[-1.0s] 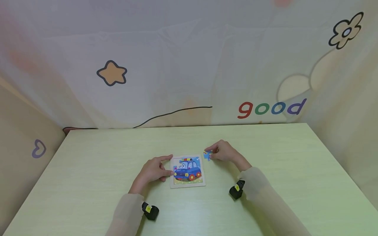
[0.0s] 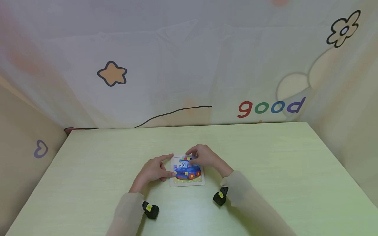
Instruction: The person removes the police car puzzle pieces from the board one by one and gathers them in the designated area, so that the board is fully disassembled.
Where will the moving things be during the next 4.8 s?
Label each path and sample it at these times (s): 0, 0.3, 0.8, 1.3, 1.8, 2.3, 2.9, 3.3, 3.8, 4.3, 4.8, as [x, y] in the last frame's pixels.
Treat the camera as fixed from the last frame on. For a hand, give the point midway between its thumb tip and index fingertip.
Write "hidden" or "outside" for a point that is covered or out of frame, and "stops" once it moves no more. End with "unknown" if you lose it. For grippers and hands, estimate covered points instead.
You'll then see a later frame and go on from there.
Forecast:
puzzle piece with police light bar: [186, 159] [186, 159] [186, 159] [185, 160] [185, 159] [186, 159] [196, 154] [210, 148] [219, 152] stops
right hand: [190, 157] [188, 158] [188, 157] [189, 156] [190, 155] [189, 156] [198, 152] [212, 145] [221, 148] stops

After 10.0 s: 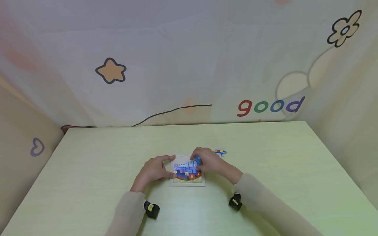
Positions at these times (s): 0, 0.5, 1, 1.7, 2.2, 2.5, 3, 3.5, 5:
light blue corner puzzle piece with dark dot: [197, 161] [197, 161] [196, 159] [196, 160] [195, 159] [199, 156] [225, 147] [233, 151] [234, 152]
right hand: [195, 161] [195, 163] [197, 162] [197, 160] [197, 161] [198, 157] [223, 146] [230, 148] [183, 164]

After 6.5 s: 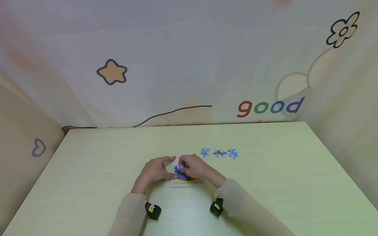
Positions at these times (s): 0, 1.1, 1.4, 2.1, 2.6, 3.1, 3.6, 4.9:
puzzle piece with blue car hood: [178, 168] [188, 161] [203, 162] [212, 165] [210, 164] hidden hidden [212, 164]
right hand: [183, 165] [192, 158] [205, 156] [213, 160] [211, 161] [200, 162] [189, 164] [188, 165]

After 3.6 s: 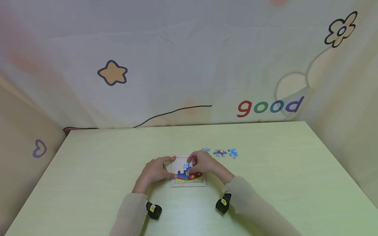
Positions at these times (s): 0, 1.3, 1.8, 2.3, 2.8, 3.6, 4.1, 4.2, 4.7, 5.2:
puzzle piece with car eye and headlight: [187, 168] [189, 167] [188, 167] [209, 157] [224, 160] [222, 162] [222, 164] [222, 164] hidden hidden
right hand: [190, 164] [189, 165] [190, 161] [210, 154] [223, 156] [221, 158] [222, 161] [222, 161] [213, 159] [201, 165]

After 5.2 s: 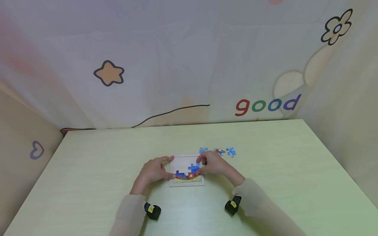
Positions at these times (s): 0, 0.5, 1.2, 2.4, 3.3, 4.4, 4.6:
puzzle piece with blue car door: [194, 168] [195, 167] [195, 169] [217, 158] [233, 161] stops
right hand: [198, 165] [198, 165] [197, 167] [219, 155] [234, 157] [207, 162] [193, 166]

